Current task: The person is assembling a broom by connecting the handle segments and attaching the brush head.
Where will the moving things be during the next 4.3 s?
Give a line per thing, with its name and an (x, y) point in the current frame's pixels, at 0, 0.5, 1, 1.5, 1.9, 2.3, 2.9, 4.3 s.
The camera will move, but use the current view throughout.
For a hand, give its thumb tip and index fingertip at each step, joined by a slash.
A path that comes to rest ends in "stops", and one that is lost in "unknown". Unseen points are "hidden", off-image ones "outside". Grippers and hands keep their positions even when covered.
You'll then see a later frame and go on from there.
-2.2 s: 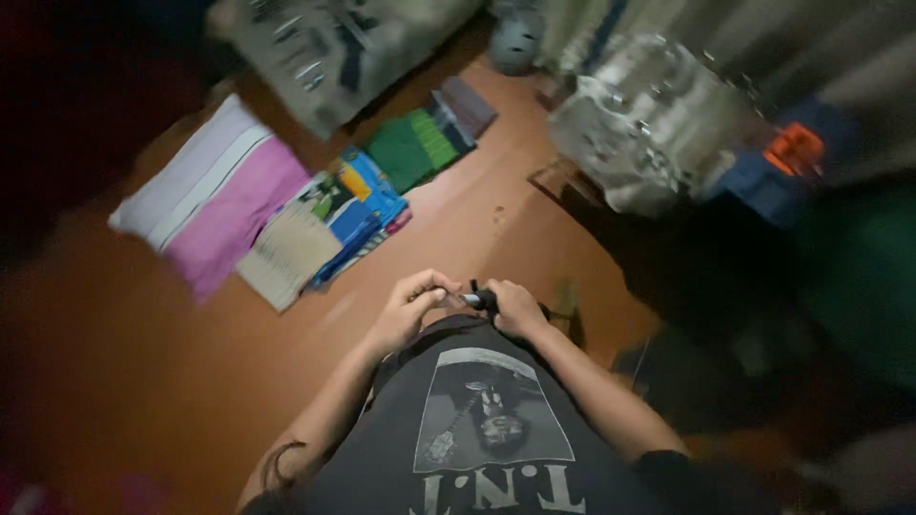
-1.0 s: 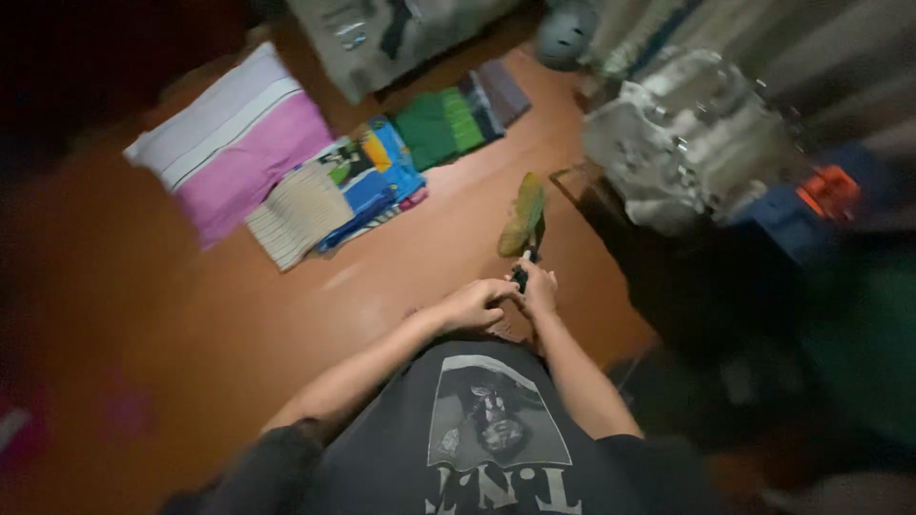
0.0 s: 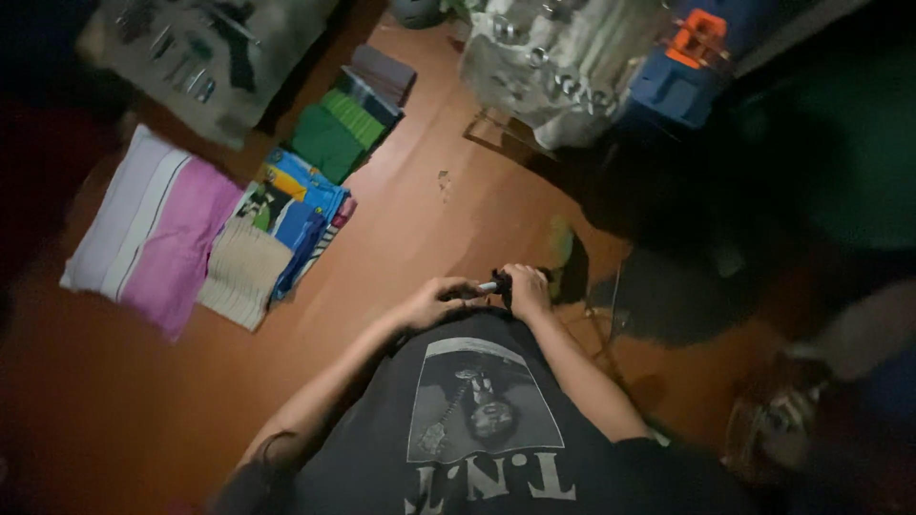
broom with white telescopic handle and yellow-green bristles: (521, 279) (476, 282) (372, 288) (219, 296) (42, 315) outside outside outside
left hand: (464, 303)/(481, 292) (432, 333)/(441, 316) (327, 335)/(335, 313) (115, 394)/(135, 379) (55, 460)/(79, 438) outside outside outside
right hand: (511, 288)/(505, 274) (476, 292)/(469, 285) (390, 297)/(378, 283) (202, 288)/(210, 277) (17, 284)/(22, 286) outside outside outside

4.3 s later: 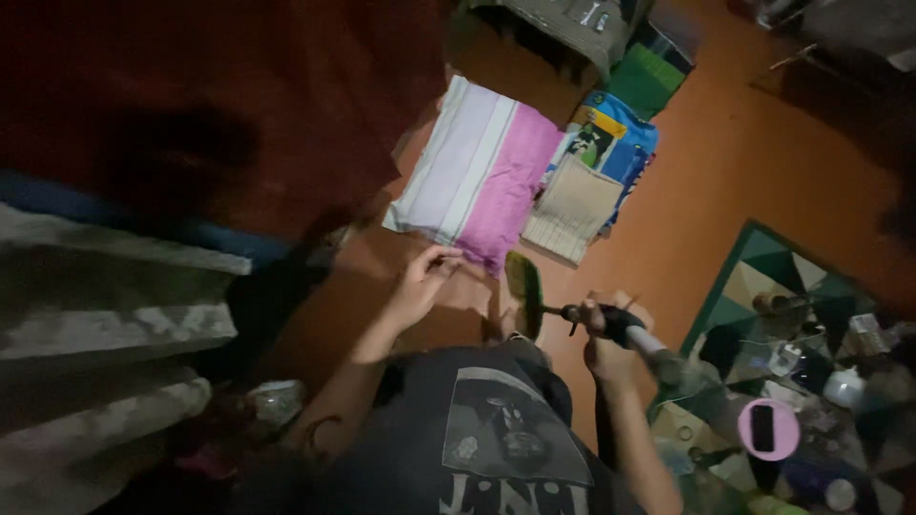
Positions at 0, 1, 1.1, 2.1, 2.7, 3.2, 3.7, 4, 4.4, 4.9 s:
broom with white telescopic handle and yellow-green bristles: (587, 316) (302, 324) (319, 324) (598, 393) (650, 388) (678, 352) (722, 301) (748, 276) (788, 212) (815, 189)
left hand: (452, 262)/(459, 255) (287, 388)/(268, 376) (308, 392)/(288, 380) (552, 474)/(550, 452) (582, 455)/(611, 397) (578, 292)/(576, 289) (658, 250)/(654, 252) (672, 222)/(666, 225) (718, 187)/(711, 189) (777, 160)/(770, 164)
right hand: (589, 300)/(587, 309) (328, 332)/(327, 321) (344, 333)/(342, 322) (564, 399)/(566, 386) (618, 435)/(623, 420) (660, 410)/(663, 397) (708, 359)/(711, 346) (736, 330)/(735, 317) (778, 271)/(781, 260) (816, 250)/(817, 242)

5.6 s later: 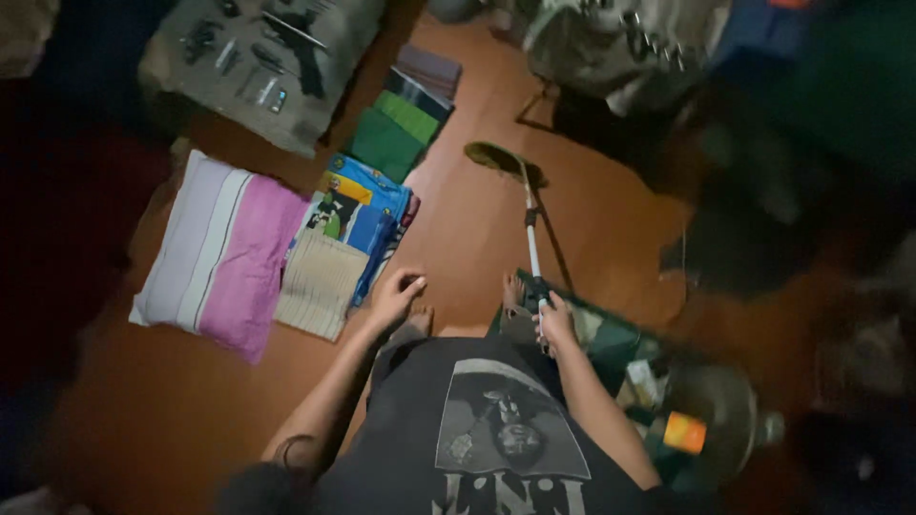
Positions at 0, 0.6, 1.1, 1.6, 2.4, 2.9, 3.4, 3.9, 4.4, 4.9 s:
broom with white telescopic handle and yellow-green bristles: (532, 240) (502, 212) (485, 197) (444, 259) (405, 325) (516, 235) (644, 243) (643, 239) (575, 233) (534, 229)
left hand: (423, 282)/(423, 278) (471, 273)/(470, 263) (492, 272)/(476, 248) (431, 316)/(432, 299) (413, 365)/(401, 345) (525, 294)/(525, 266) (608, 290)/(618, 264) (582, 294)/(600, 271) (527, 288)/(541, 267) (460, 271)/(460, 251)
right hand: (543, 306)/(551, 291) (508, 252)/(509, 230) (489, 241)/(490, 221) (451, 268)/(438, 253) (440, 339)/(408, 324) (515, 249)/(511, 241) (627, 251)/(636, 244) (612, 250)/(608, 247) (560, 260)/(547, 243) (525, 229)/(523, 230)

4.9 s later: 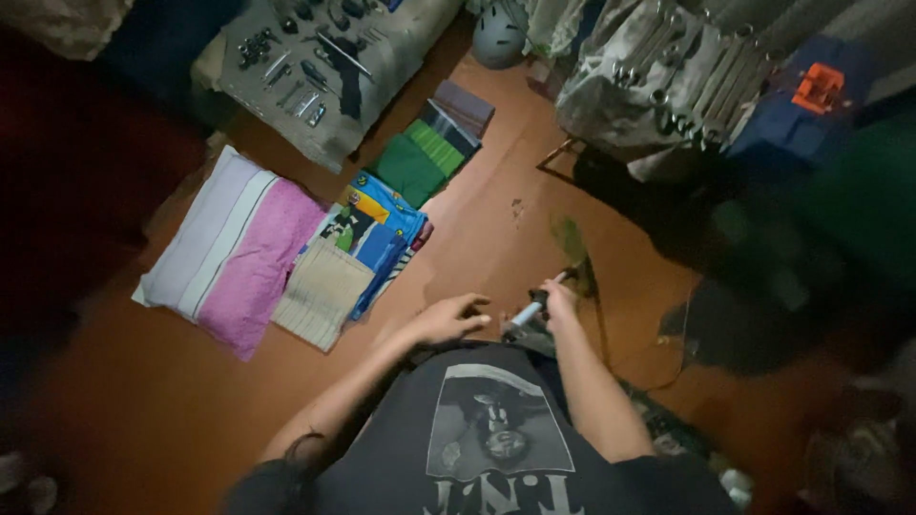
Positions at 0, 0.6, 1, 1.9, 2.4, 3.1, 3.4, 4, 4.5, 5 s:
broom with white telescopic handle and yellow-green bristles: (552, 285) (502, 314) (529, 281) (489, 306) (510, 333) (464, 360) (405, 363) (117, 462) outside outside
left hand: (485, 321)/(485, 300) (416, 282)/(416, 277) (436, 294)/(435, 288) (376, 338)/(374, 333) (387, 367)/(385, 359) (398, 406)/(410, 374) (360, 435)/(373, 406) outside outside outside
right hand: (544, 283)/(541, 284) (505, 355)/(508, 340) (520, 316)/(526, 304) (481, 341)/(483, 331) (501, 350)/(500, 342) (467, 359)/(461, 362) (417, 364)/(411, 360) (177, 455)/(180, 434) outside outside

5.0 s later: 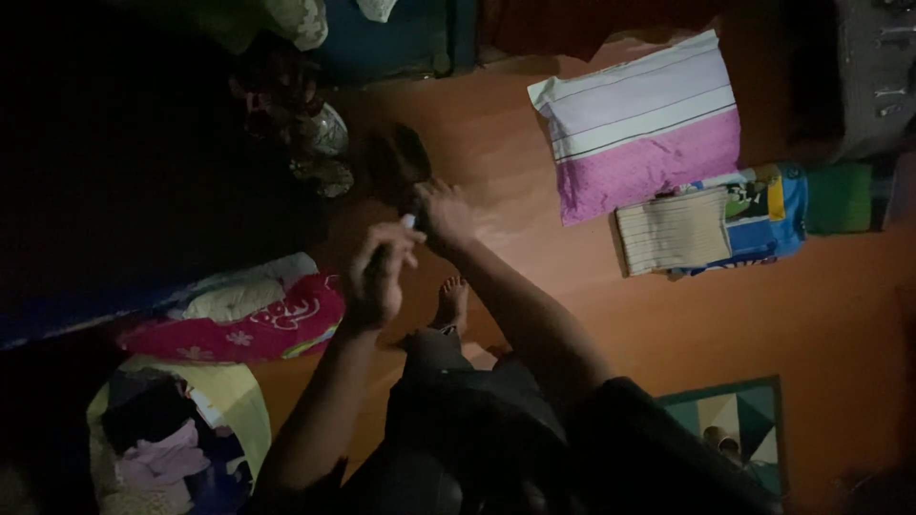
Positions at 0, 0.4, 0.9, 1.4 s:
broom with white telescopic handle and yellow-green bristles: (415, 200) (519, 199) (610, 343) (708, 483)
left hand: (394, 244)/(413, 247) (551, 257)/(551, 256) (642, 424)/(638, 421) outside
right hand: (424, 213)/(421, 184) (482, 228)/(488, 202) (575, 340)/(586, 328) (668, 460)/(675, 454)

